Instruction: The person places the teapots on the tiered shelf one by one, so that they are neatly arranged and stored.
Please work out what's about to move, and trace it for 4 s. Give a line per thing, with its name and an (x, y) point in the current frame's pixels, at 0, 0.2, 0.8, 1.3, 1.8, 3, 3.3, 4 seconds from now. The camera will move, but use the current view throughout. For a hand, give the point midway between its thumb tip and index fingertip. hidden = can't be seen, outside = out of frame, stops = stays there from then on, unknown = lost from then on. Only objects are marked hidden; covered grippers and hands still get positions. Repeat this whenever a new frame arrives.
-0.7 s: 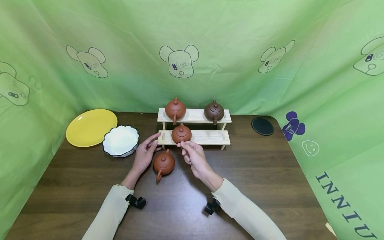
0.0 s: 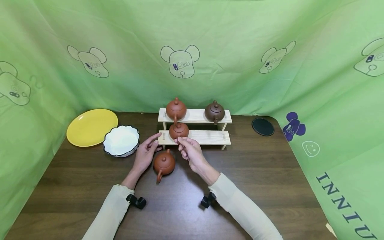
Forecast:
right hand: (178, 140) (178, 140) (181, 141) (183, 142) (186, 148) (176, 174) (173, 178) (164, 183)

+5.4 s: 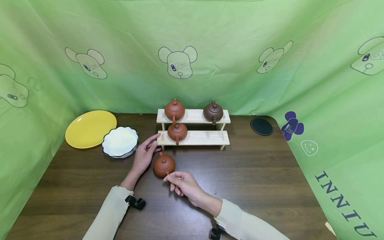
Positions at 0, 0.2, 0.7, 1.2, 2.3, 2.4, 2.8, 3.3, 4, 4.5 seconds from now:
round reddish-brown clay teapot: (164, 166) (164, 166) (168, 166) (175, 166) (192, 157) (194, 156) (200, 151) (206, 145) (208, 138) (208, 134)
right hand: (166, 181) (168, 181) (171, 181) (180, 181) (198, 173) (198, 171) (203, 165) (208, 158) (208, 150) (208, 145)

